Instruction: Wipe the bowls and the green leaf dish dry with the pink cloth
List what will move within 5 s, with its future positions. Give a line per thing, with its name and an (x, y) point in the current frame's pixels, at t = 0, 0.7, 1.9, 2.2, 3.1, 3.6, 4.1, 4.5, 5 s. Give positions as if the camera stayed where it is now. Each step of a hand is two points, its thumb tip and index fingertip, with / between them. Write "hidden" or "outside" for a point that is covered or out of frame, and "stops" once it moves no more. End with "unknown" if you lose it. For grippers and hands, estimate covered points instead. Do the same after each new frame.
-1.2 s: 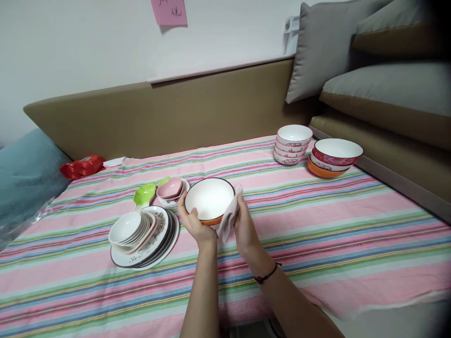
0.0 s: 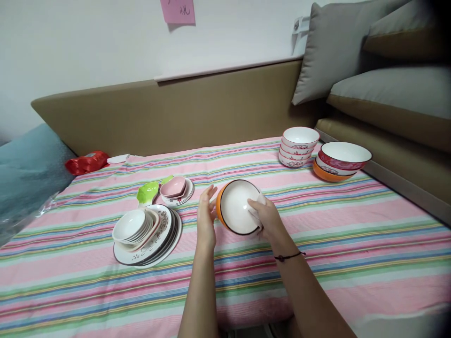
orange bowl with white inside: (238, 207) (249, 241) (249, 240) (248, 228) (232, 217) (219, 202) (233, 200) (227, 204) (217, 201)
pale pink cloth: (258, 207) (244, 205) (247, 206) (252, 205) (256, 210) (241, 206) (253, 205) (240, 190) (230, 194)
left hand: (209, 195)/(214, 186) (234, 220)/(233, 197) (228, 207)/(241, 210) (231, 206)/(240, 210) unknown
right hand: (247, 199)/(248, 198) (240, 212)/(236, 203) (240, 212)/(235, 209) (243, 206)/(240, 207) (248, 191)/(244, 196) (246, 187)/(235, 186) (253, 187)/(245, 186) (247, 196)/(235, 189) (245, 212)/(224, 200)

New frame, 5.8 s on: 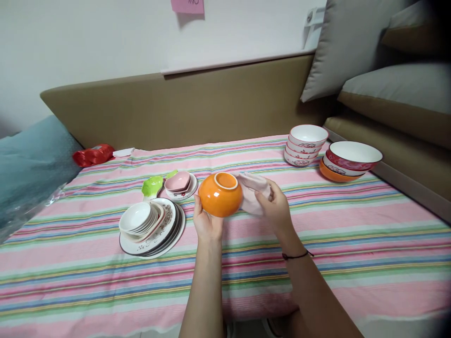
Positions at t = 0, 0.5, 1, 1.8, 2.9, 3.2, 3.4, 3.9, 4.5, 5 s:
orange bowl with white inside: (221, 195) (230, 197) (220, 199) (216, 198) (229, 194) (230, 191) (233, 193) (237, 194) (214, 198) (227, 200)
pale pink cloth: (253, 192) (249, 186) (240, 191) (236, 192) (247, 218) (248, 217) (236, 224) (243, 227) (258, 192) (255, 199)
left hand: (195, 195)/(203, 182) (214, 190)/(220, 187) (204, 191)/(210, 186) (200, 197)/(208, 186) (244, 205)/(241, 218) (239, 203)/(241, 194) (207, 189)/(206, 180) (217, 192)/(224, 191) (197, 197)/(201, 194) (209, 197)/(214, 197)
right hand: (258, 191)/(257, 180) (252, 190)/(245, 179) (245, 198)/(231, 189) (235, 211)/(217, 198) (251, 186)/(233, 201) (252, 186)/(230, 192) (257, 184)/(232, 193) (261, 183)/(237, 193) (262, 193)/(263, 185) (250, 195)/(249, 192)

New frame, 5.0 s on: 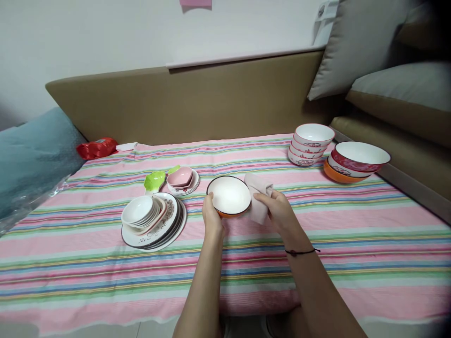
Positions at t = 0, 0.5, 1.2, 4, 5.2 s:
pale pink cloth: (258, 196) (242, 195) (241, 206) (285, 199) (287, 208)
left hand: (211, 193)/(216, 194) (210, 191)/(213, 188) (209, 190)/(209, 180) unknown
right hand: (253, 192)/(252, 189) (238, 207)/(227, 188) (232, 228)/(219, 214) (274, 208)/(279, 209) (298, 208)/(303, 213)

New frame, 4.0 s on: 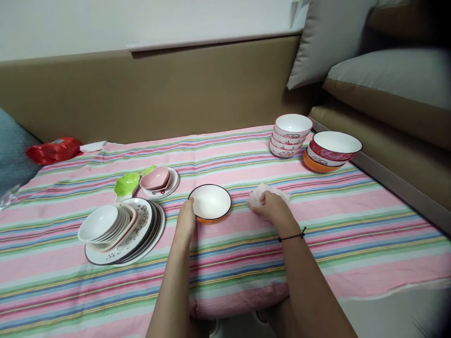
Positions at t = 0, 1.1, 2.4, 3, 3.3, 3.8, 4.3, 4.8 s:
orange bowl with white inside: hidden (211, 204) (214, 206) (219, 212) (221, 212) (217, 215) (216, 210) (216, 210)
pale pink cloth: (266, 195) (270, 204) (220, 205) (227, 221) (216, 227) (225, 222) (226, 215) (226, 217)
right hand: (256, 205)/(261, 206) (280, 202)/(284, 207) (227, 210)/(222, 209) (222, 241)/(213, 232) (205, 230)/(202, 227) (220, 235)/(212, 225) (221, 234)/(213, 225) (218, 231)/(209, 226)

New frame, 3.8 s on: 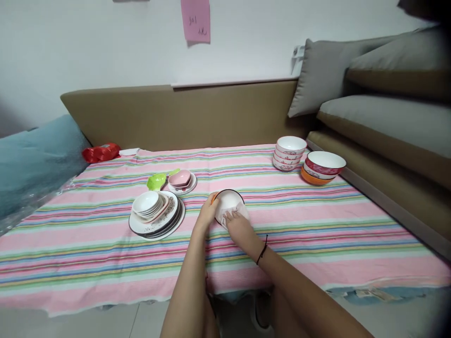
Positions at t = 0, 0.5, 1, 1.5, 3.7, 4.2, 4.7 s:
orange bowl with white inside: (228, 207) (228, 203) (227, 204) (230, 200) (234, 199) (231, 201) (231, 201)
pale pink cloth: (233, 215) (235, 210) (235, 211) (241, 205) (234, 207) (231, 212) (230, 212)
right hand: (229, 224)/(223, 217) (230, 223)/(224, 217) (228, 221)/(221, 217) (236, 216)/(228, 210) (228, 214)/(226, 210) (230, 220)/(219, 211) (229, 220)/(225, 219)

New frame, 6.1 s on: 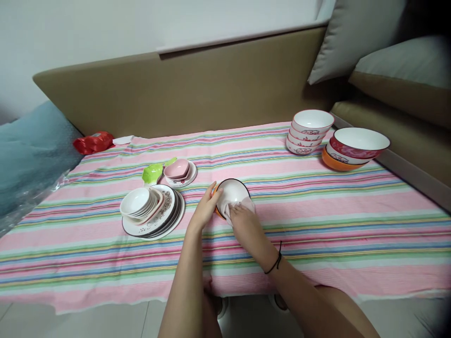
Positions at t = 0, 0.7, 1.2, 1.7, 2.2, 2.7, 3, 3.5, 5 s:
pale pink cloth: (239, 207) (236, 208) (230, 208) (232, 208) (231, 207) (232, 208) (237, 207) (230, 208) (235, 209)
right hand: (232, 217)/(223, 208) (226, 217)/(221, 207) (229, 214)/(219, 209) (228, 214)/(220, 211) (229, 213)/(222, 207) (223, 215)/(229, 215) (230, 215)/(227, 209) (227, 220)/(219, 209) (223, 222)/(225, 208)

